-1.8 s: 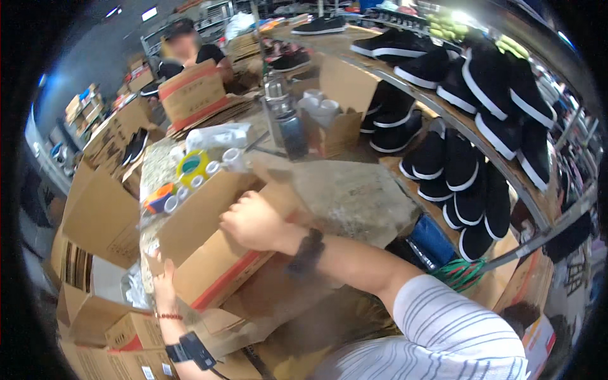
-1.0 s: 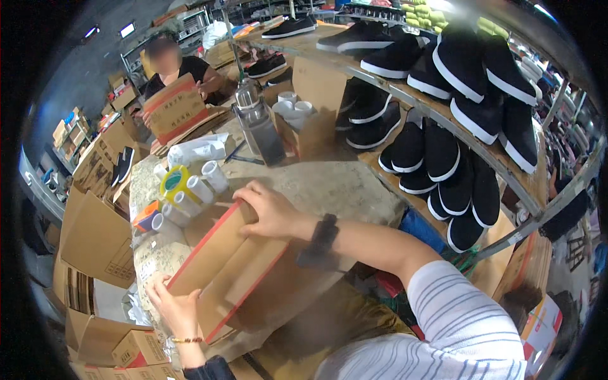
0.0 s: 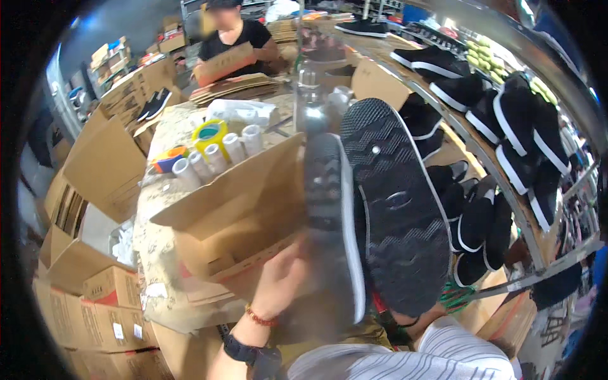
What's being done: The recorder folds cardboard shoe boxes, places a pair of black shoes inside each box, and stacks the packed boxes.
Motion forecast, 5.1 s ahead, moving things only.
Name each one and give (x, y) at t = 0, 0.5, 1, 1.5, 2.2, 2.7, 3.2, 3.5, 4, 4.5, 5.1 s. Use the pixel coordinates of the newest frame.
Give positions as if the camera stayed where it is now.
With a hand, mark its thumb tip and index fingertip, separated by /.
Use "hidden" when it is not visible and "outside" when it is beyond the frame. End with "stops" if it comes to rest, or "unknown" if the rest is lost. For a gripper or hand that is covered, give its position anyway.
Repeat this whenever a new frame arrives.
brown shoe box with red stripe: (242, 220) (242, 220) (245, 221) (247, 235) (245, 245) hidden hidden hidden hidden hidden hidden
brown shoe box with red stripe: hidden hidden hidden hidden hidden (241, 242) (241, 242) (241, 242) (217, 253) (228, 218) (247, 234)
black slip-on shoe: (333, 228) (266, 235) (266, 235) hidden hidden hidden hidden hidden hidden hidden hidden
black slip-on shoe: (397, 204) (349, 210) (253, 208) hidden hidden hidden hidden hidden hidden hidden hidden
left hand: (296, 260)/(287, 235) (218, 246)/(221, 236) (209, 232)/(189, 210) (222, 266)/(213, 233) (236, 286)/(193, 263) unknown
right hand: (385, 210)/(374, 204) (339, 207)/(323, 206) (327, 160)/(330, 154) (302, 222)/(280, 182) (319, 207)/(308, 199) (234, 271)/(226, 244) (299, 249)/(295, 238) (321, 265)/(323, 230) (329, 257)/(336, 228) (262, 203)/(257, 196) (271, 201)/(266, 165)

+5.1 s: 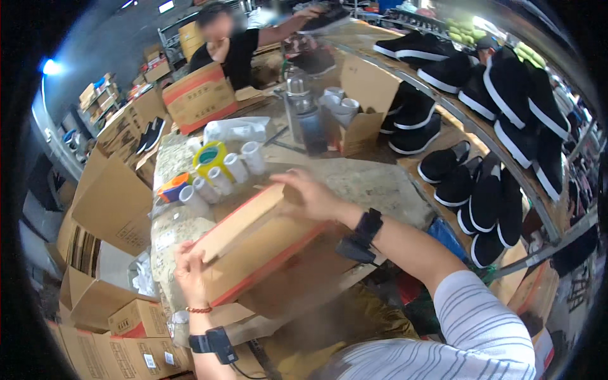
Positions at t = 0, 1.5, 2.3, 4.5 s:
brown shoe box with red stripe: (266, 247) (232, 235) (248, 237) outside
black slip-on shoe: (485, 198) (303, 196) (263, 250) hidden
black slip-on shoe: (509, 211) (379, 199) (247, 227) hidden
left hand: (212, 265)/(183, 242) (295, 246)/(271, 217) (200, 254)/(188, 239) outside
right hand: (284, 211)/(274, 177) (381, 205)/(369, 200) (296, 189)/(293, 182) (241, 378)/(233, 371)

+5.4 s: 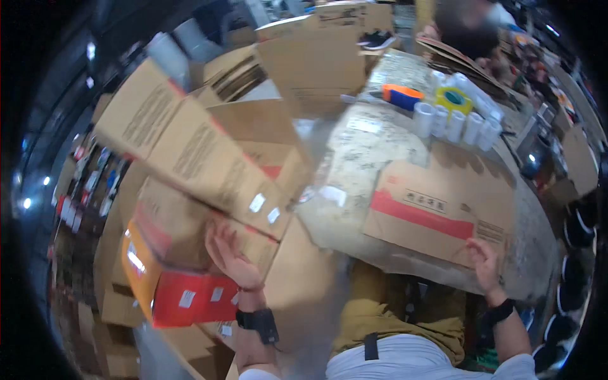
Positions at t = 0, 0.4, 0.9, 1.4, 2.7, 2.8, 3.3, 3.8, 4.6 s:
brown shoe box with red stripe: (442, 209) (441, 210) (494, 214) (468, 191) (488, 219) (491, 220) (521, 201) (521, 201) (485, 203)
black slip-on shoe: hidden (573, 316) (573, 316) (573, 316) (573, 313) (574, 300) (514, 230) (477, 212) hidden
black slip-on shoe: hidden hidden hidden hidden hidden hidden (558, 257) (559, 238) hidden
left hand: (222, 239)/(218, 225) (369, 223)/(352, 202) (428, 178)/(428, 156) (423, 181)/(411, 134) (446, 214)/(454, 192) (449, 215)/(457, 196) (498, 252)/(500, 220) (437, 184)/(444, 178) (412, 184)/(413, 177)
right hand: (467, 254)/(465, 243) (477, 266)/(502, 236) (565, 242)/(547, 219) (516, 182)/(516, 175) unknown

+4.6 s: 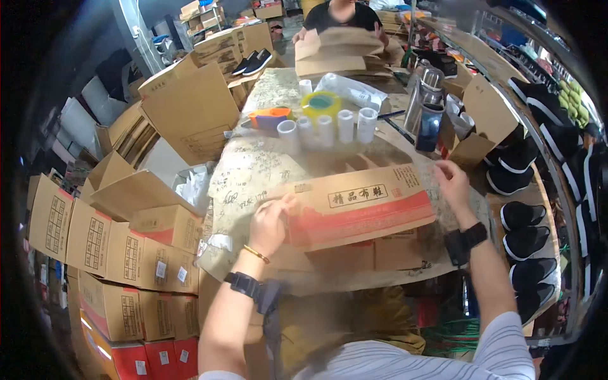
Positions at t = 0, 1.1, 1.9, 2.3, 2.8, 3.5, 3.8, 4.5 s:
brown shoe box with red stripe: (356, 209) (247, 352) (127, 366) (149, 363) hidden hidden hidden hidden
brown shoe box with red stripe: hidden (327, 227) (327, 227) (327, 227) (327, 227) (338, 216) (350, 236) (334, 200)
left hand: (287, 209)/(284, 202) outside/(234, 369) (138, 372)/(115, 367) (172, 367)/(160, 361) outside (259, 257)/(239, 235) (208, 252)/(232, 210) (294, 217)/(257, 170)
right hand: (422, 181)/(426, 163) (360, 279)/(326, 281) (273, 329)/(277, 326) (283, 328)/(288, 330) (279, 346)/(269, 334) (399, 255)/(422, 221) (430, 247)/(423, 221) (391, 174)/(392, 166)

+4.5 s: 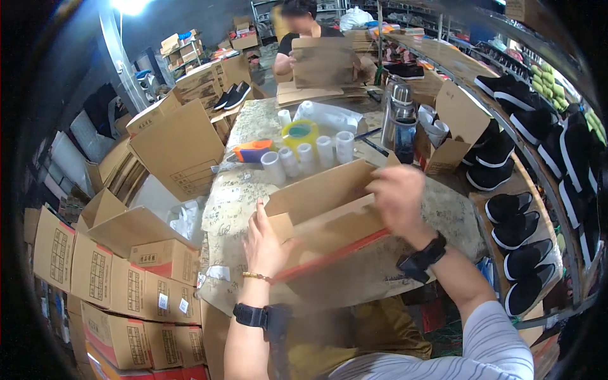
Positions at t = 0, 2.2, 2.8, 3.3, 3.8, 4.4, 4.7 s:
brown shoe box with red stripe: (328, 220) (330, 231) (326, 224) (339, 226) (348, 245) (177, 238) (167, 246)
black slip-on shoe: (509, 206) (366, 219) (334, 242) hidden hidden hidden hidden
black slip-on shoe: (517, 230) (456, 208) (329, 215) hidden hidden hidden hidden
left hand: (293, 241)/(253, 200) (329, 243)/(341, 227) (301, 230)/(253, 203) (312, 263)/(314, 217) (322, 288)/(304, 259) (193, 249)/(172, 264) (254, 268)/(241, 253)
right hand: (379, 189)/(379, 182) (451, 213)/(442, 192) (376, 202)/(384, 189) (382, 244)/(358, 198) (412, 223)/(397, 220) (319, 258)/(311, 250) (314, 266)/(310, 259)

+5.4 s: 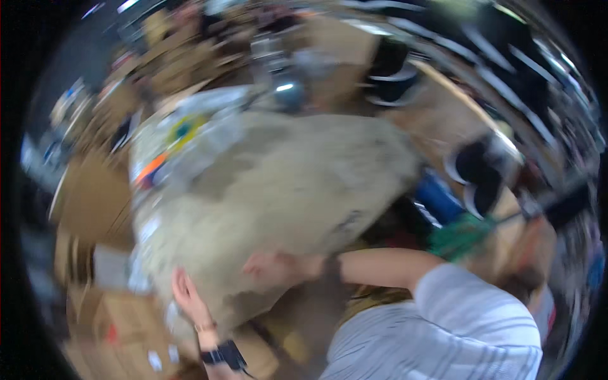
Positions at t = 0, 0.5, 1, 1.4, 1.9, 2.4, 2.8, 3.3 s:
bundle of flat brown shoe boxes: hidden (547, 257) (542, 264) (546, 265) (552, 303) (547, 275) (264, 231) (230, 228)
left hand: (187, 278)/(176, 268) (380, 264)/(382, 254) (376, 247)/(375, 235) (349, 238)/(348, 226) (357, 240)/(361, 230) (467, 310)/(487, 269) (256, 304)/(252, 277) (206, 296)/(191, 286)
right hand: (255, 278)/(246, 272) (473, 277)/(475, 275) (536, 281)/(544, 286) (537, 286)/(545, 286) unknown

